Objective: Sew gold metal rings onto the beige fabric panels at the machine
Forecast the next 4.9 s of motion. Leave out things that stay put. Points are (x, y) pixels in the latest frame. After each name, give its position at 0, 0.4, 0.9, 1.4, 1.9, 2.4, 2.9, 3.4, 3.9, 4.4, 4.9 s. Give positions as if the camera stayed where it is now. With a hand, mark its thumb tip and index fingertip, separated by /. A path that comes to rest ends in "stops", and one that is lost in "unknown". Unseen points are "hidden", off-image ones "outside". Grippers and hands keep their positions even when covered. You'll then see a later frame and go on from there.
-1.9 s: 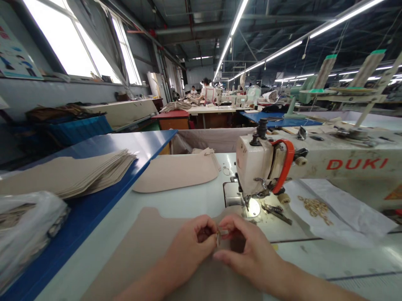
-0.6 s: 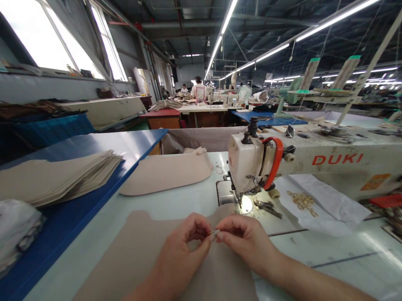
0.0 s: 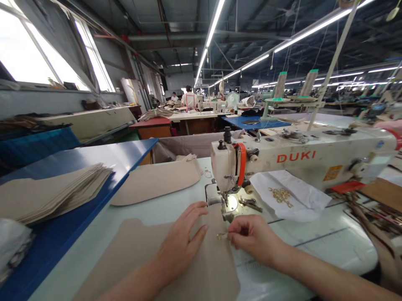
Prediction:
beige fabric panel: (160, 263) (167, 266) (170, 275) (173, 271) (174, 264) (177, 264) (173, 261) (175, 256) (176, 254) (177, 253) (174, 258)
gold metal ring: (220, 237) (220, 225) hidden hidden hidden hidden hidden hidden hidden hidden hidden
small beige fabric tab: (225, 234) (225, 225) hidden hidden hidden hidden hidden hidden hidden hidden hidden
left hand: (203, 228)/(210, 217) (211, 240)/(215, 219) (216, 225)/(220, 232) (216, 224)/(220, 232) (218, 223)/(221, 230) (219, 222)/(222, 229) (218, 222)/(222, 229) (219, 221)/(222, 228) (220, 220)/(223, 226) stops
right hand: (231, 238)/(231, 243) (226, 228)/(230, 231) (221, 225)/(223, 227) (228, 219)/(226, 225) (228, 228)/(229, 233) (240, 247)/(239, 246) (225, 250)/(228, 251) (225, 252)/(229, 253) (226, 251)/(229, 253) (226, 252)/(229, 254) (226, 241)/(224, 236)

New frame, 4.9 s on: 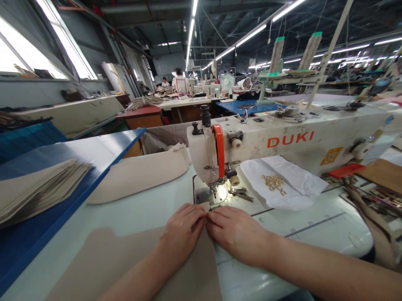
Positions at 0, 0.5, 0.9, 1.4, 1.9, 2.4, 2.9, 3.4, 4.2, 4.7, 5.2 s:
beige fabric panel: (144, 266) (141, 274) (155, 254) (160, 244) (167, 229) (167, 225) (164, 234) (162, 234) (164, 227) (164, 228) (158, 235)
left hand: (205, 215)/(210, 220) (202, 220)/(211, 220) (210, 209)/(216, 210) (211, 206)/(217, 207) (213, 196)/(218, 198) (212, 194)/(217, 196) (209, 199)/(215, 196) (210, 203)/(215, 196) (212, 203)/(216, 196) (211, 202)/(215, 194) (208, 209)/(213, 199)
right hand: (211, 236)/(209, 231) (210, 234)/(211, 232) (217, 223)/(219, 222) (218, 221)/(219, 220) (220, 209)/(219, 209) (221, 206)/(219, 206) (219, 215)/(219, 214) (220, 221)/(220, 219) (218, 218)/(220, 218) (218, 218)/(220, 217) (217, 224)/(216, 223)

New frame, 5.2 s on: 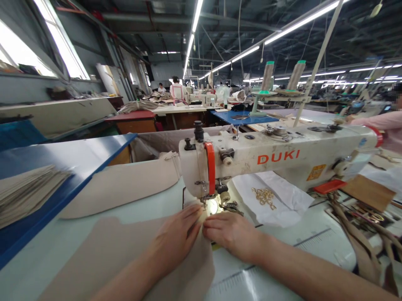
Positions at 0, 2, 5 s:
beige fabric panel: (141, 257) (116, 189) (115, 188)
beige fabric panel: (18, 189) (18, 189) outside
left hand: (199, 225)/(204, 214) (114, 195)/(111, 181) unknown

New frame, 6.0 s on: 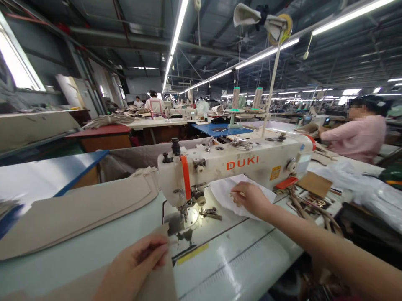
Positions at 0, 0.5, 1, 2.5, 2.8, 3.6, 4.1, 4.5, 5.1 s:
beige fabric panel: (119, 284) (121, 270) outside outside outside outside outside outside outside
gold metal ring: hidden hidden (199, 225) (164, 251) (167, 241) (163, 252) (166, 245) (163, 249) (169, 246)
small beige fabric tab: (171, 239) (173, 232) (177, 246) (161, 249) (162, 243) (166, 252) (170, 241) (167, 245) (175, 243)
left hand: (168, 245)/(170, 248) (169, 236)/(170, 239) (171, 249)/(175, 255) (165, 247)/(165, 245) (163, 237)/(165, 238) (161, 256)/(160, 257) (168, 249)/(161, 250) (165, 250)/(161, 251) (160, 247)/(164, 234)
right hand: (234, 197)/(230, 199) (222, 195)/(224, 194) (202, 227)/(205, 227) (160, 255)/(171, 248) (164, 242)/(172, 241) (170, 255)/(170, 257) (174, 246)/(174, 251) (166, 249)/(173, 244) (178, 246)/(180, 248)

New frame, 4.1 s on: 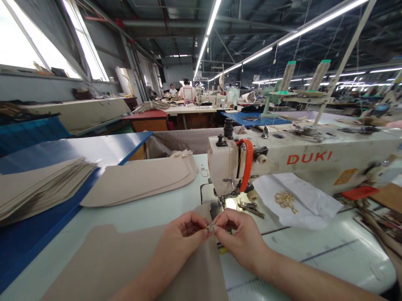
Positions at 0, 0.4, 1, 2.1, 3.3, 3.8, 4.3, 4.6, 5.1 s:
beige fabric panel: (141, 263) (141, 263) (139, 269) (152, 281) (152, 273) (152, 268) (152, 264) stops
left hand: (212, 232)/(206, 231) (209, 233)/(205, 232) (203, 228)/(205, 216) (217, 231)/(219, 239) (214, 228)/(218, 236) (214, 228)/(219, 235) (215, 228)/(219, 236) (216, 227)/(221, 233) (218, 226)/(221, 232)
right hand: (217, 231)/(218, 235) (211, 232)/(216, 229) (220, 231)/(222, 233) (219, 228)/(221, 236) (230, 276)/(232, 274) (232, 282)/(235, 277) (223, 277)/(230, 273) (224, 277)/(231, 278) (224, 274)/(231, 276)

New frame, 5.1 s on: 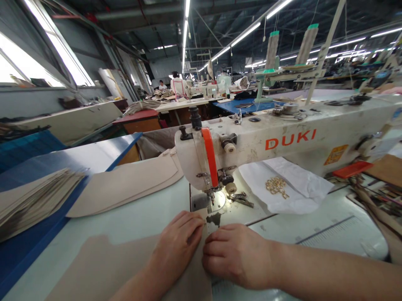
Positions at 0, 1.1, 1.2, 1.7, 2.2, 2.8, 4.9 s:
beige fabric panel: (135, 269) (134, 276) (133, 279) (130, 286) (154, 251) (153, 243) (151, 250)
left hand: (201, 224)/(206, 229) (203, 226)/(206, 231) (202, 227)/(207, 231) (201, 226)/(208, 228) (209, 204)/(216, 208) (210, 201)/(214, 204) (206, 206)/(212, 200)
right hand: (209, 271)/(217, 272) (207, 256)/(210, 251) (207, 251)/(207, 246) (209, 246)/(210, 244) (218, 223)/(218, 221) (218, 218)/(216, 217) (218, 227)/(217, 228)

